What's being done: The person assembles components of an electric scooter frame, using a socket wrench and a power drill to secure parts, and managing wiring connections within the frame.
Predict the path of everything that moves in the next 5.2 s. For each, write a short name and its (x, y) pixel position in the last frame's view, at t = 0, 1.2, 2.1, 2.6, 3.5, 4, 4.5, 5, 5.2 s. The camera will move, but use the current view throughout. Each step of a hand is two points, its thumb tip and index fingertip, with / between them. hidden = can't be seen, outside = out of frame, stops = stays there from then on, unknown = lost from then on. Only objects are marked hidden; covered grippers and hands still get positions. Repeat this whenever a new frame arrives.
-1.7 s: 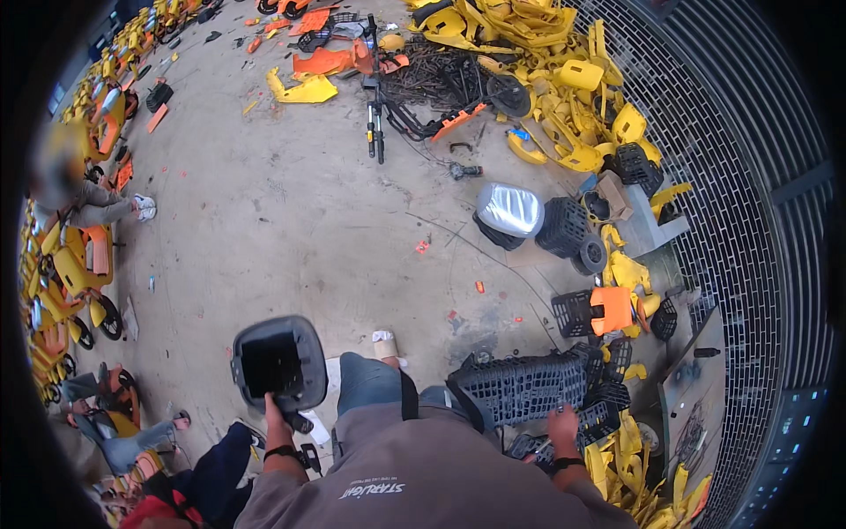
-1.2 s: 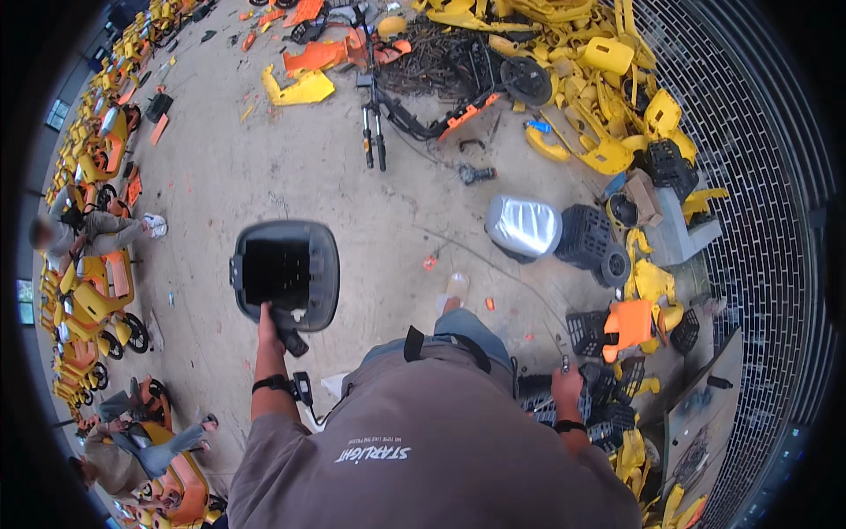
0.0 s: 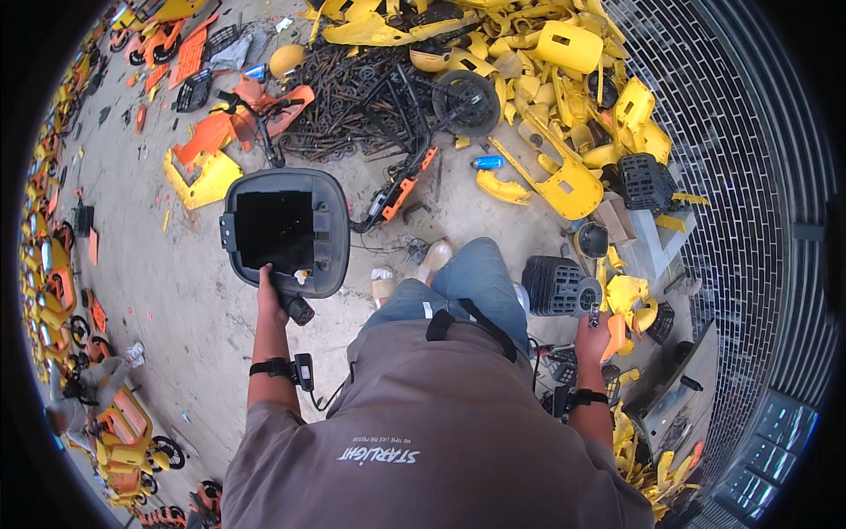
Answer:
dark grey plastic seat storage bucket: (287, 231) (510, 150) (468, 163) (447, 305) (578, 381) (597, 351) (577, 359) (552, 356) (527, 329)
black cordless power drill: (296, 308) (503, 178) (494, 212) (509, 340) (626, 339) (631, 305) (614, 323) (605, 351) (582, 339)
red-handled ratchet wrench with sockets: (592, 321) (640, 201) (619, 196) (605, 165) (516, 98) (488, 87) (504, 118) (538, 152) (565, 137)
left hand: (270, 263)/(284, 267) (500, 138)/(489, 150) (465, 175)/(465, 190) (459, 336)/(466, 334) (611, 377)/(605, 369) (627, 342)/(620, 332) (605, 358)/(601, 348) (576, 369)/(576, 362) (549, 348)/(549, 344)
right hand: (588, 316)/(592, 318) (641, 195)/(640, 198) (637, 171)/(639, 174) (617, 132)/(619, 137) (499, 60)/(503, 65) (461, 53)/(468, 57) (476, 82)/(480, 85) (521, 107)/(520, 108) (555, 92)/(554, 93)

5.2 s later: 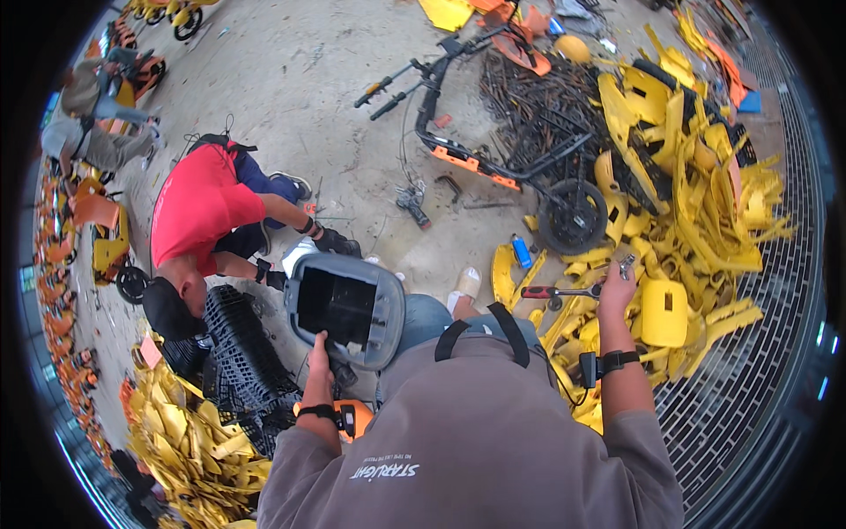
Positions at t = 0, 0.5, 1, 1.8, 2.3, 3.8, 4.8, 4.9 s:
dark grey plastic seat storage bucket: (345, 309) (400, 228) (353, 211) (389, 205) (441, 209) (445, 254) stops
black cordless power drill: (342, 374) (369, 300) (329, 283) (357, 279) (381, 221) (427, 216) (463, 204) (463, 204)
red-handled ratchet wrench with sockets: (568, 292) (584, 380) (577, 396) (567, 329) (569, 323) (508, 207) (545, 186) (546, 191)
left hand: (325, 332)/(332, 336) (364, 243)/(370, 252) (325, 229)/(333, 238) (351, 219)/(350, 228) (415, 194)/(392, 183) (431, 221)/(424, 217) (449, 144)/(444, 144) (428, 137)/(425, 135)
right hand: (614, 264)/(613, 265) (621, 370)/(619, 372) (594, 385)/(590, 387) (604, 319)/(600, 321) (598, 314)/(597, 317) (516, 200)/(520, 199) (543, 181)/(546, 181) (545, 184)/(547, 184)

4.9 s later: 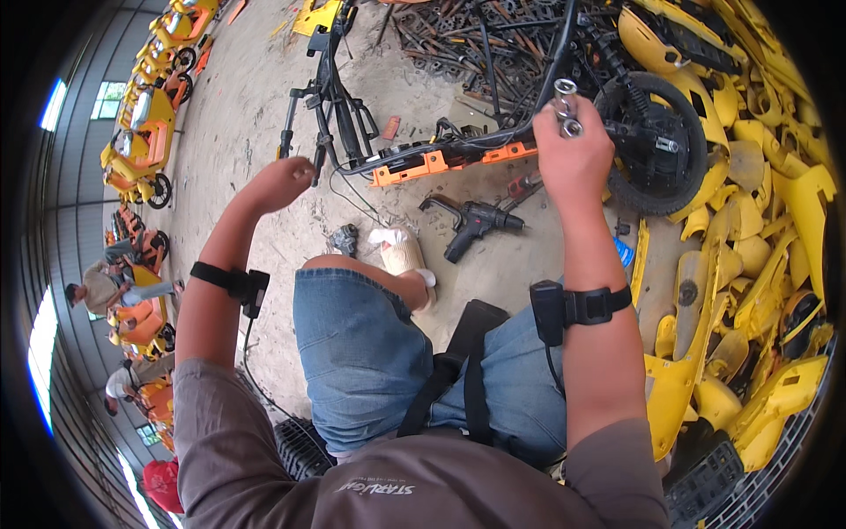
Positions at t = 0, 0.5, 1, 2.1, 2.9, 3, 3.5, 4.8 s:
red-handled ratchet wrench with sockets: (562, 122) (528, 214) (519, 245) (526, 255) (522, 259) (524, 258) (523, 252) (468, 197)
left hand: (309, 182)/(313, 179) (369, 246)/(372, 239) (395, 223)/(397, 217) (395, 230)/(402, 225) (387, 235)/(398, 233) (390, 236)/(399, 235) (389, 239)/(397, 235) (298, 156)/(310, 160)
right hand: (547, 108)/(556, 105) (551, 160)/(557, 158) (565, 213)/(574, 204) (575, 232)/(586, 224) (563, 234)/(573, 226) (565, 232)/(575, 224) (562, 225)/(570, 218) (497, 141)/(503, 136)

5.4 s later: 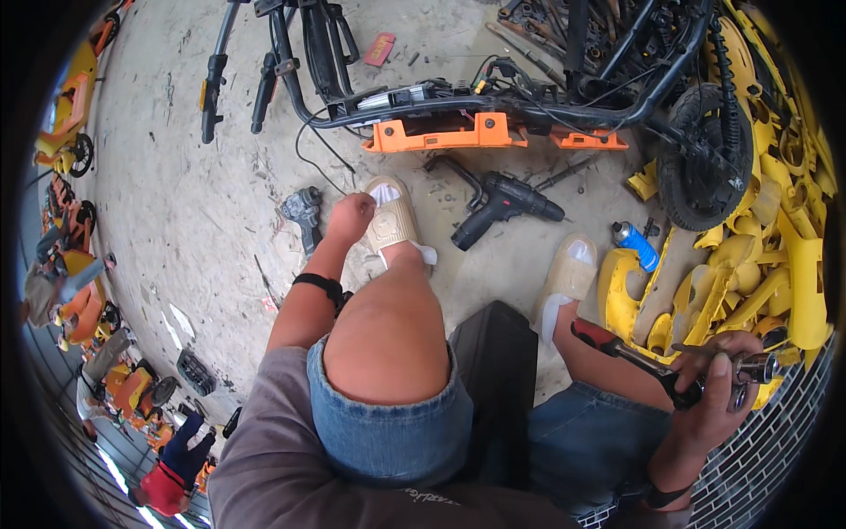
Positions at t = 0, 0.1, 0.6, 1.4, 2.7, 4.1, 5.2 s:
black cordless power drill: (504, 204) (504, 204) (504, 204) (504, 204) hidden (490, 188) (330, 51)
red-handled ratchet wrench with sockets: (640, 360) (639, 358) (646, 370) (637, 386) (598, 435) hidden (495, 263)
left hand: (372, 209)/(372, 203) (371, 214)/(374, 206) (365, 212)/(368, 208) (341, 213)/(345, 205) (589, 199)/(575, 153) (483, 211)/(468, 213) (337, 80)/(418, 123)
right hand: (720, 359)/(724, 342) (720, 361)/(725, 345) (715, 365)/(720, 352) (716, 350)/(718, 340) (649, 155)/(647, 159) (754, 198)/(746, 182) (542, 189)/(538, 199)

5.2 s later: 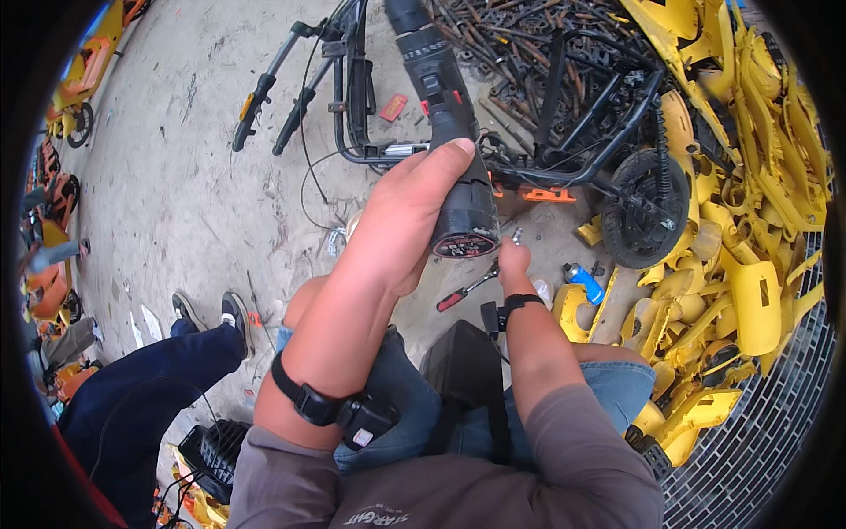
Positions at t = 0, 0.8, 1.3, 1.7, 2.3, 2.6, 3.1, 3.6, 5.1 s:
black cordless power drill: (447, 126) (398, 143) (442, 129) (554, 134) (499, 228) (483, 254) (465, 283) hidden (454, 290)
red-handled ratchet wrench with sockets: (471, 286) (438, 263) stops
left hand: (459, 143)/(474, 167) (410, 160)/(438, 188) (461, 143)/(471, 168) (563, 219)/(530, 197) (539, 293)/(530, 261) (544, 287)/(535, 253) (536, 223)/(510, 206) (535, 245)/(514, 217) (559, 232)/(549, 216)
right hand: (507, 235)/(503, 244) (465, 250)/(467, 256) (467, 237)/(467, 246) (618, 189)/(548, 175) (454, 267)/(452, 272) (467, 260)/(471, 263) (450, 313)/(471, 290) (428, 300)/(440, 291) (488, 210)/(490, 187)

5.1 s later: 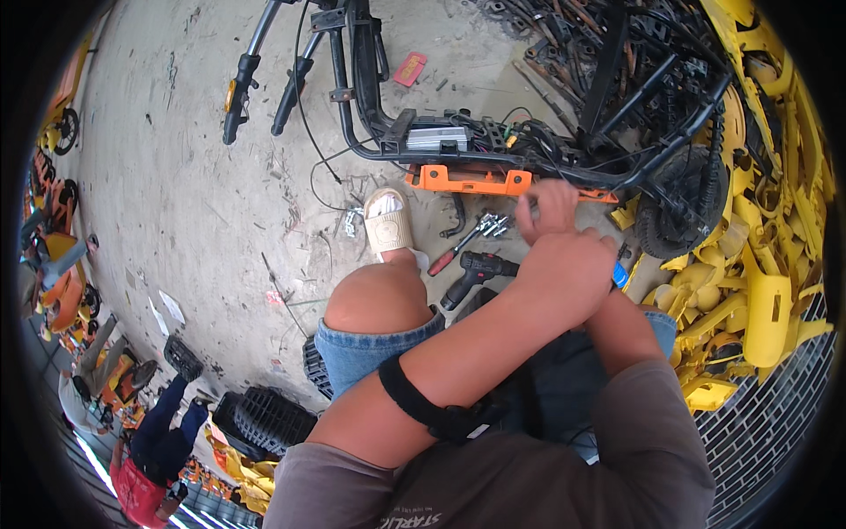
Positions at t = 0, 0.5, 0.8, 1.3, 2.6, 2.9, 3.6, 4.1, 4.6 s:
dark grey plastic seat storage bucket: (484, 338) (484, 338) (475, 358) (451, 359) (463, 346) hidden hidden hidden hidden
black scooter frame with orange trim: (513, 151) (513, 151) (513, 151) (513, 151) (514, 160) (510, 167) (588, 187) (527, 128) hidden
left hand: (602, 277)/(594, 254) (552, 287)/(548, 273) (480, 283)/(477, 275) (301, 315)/(304, 301) (390, 504)/(391, 497) (400, 499)/(400, 494) unknown
right hand: (523, 205)/(528, 182) (481, 369)/(472, 350) (462, 391)/(461, 384) (441, 384)/(445, 375) (652, 54)/(659, 59) (675, 102)/(682, 102) (659, 187)/(663, 177) (651, 252)/(658, 239) (653, 165)/(668, 160)

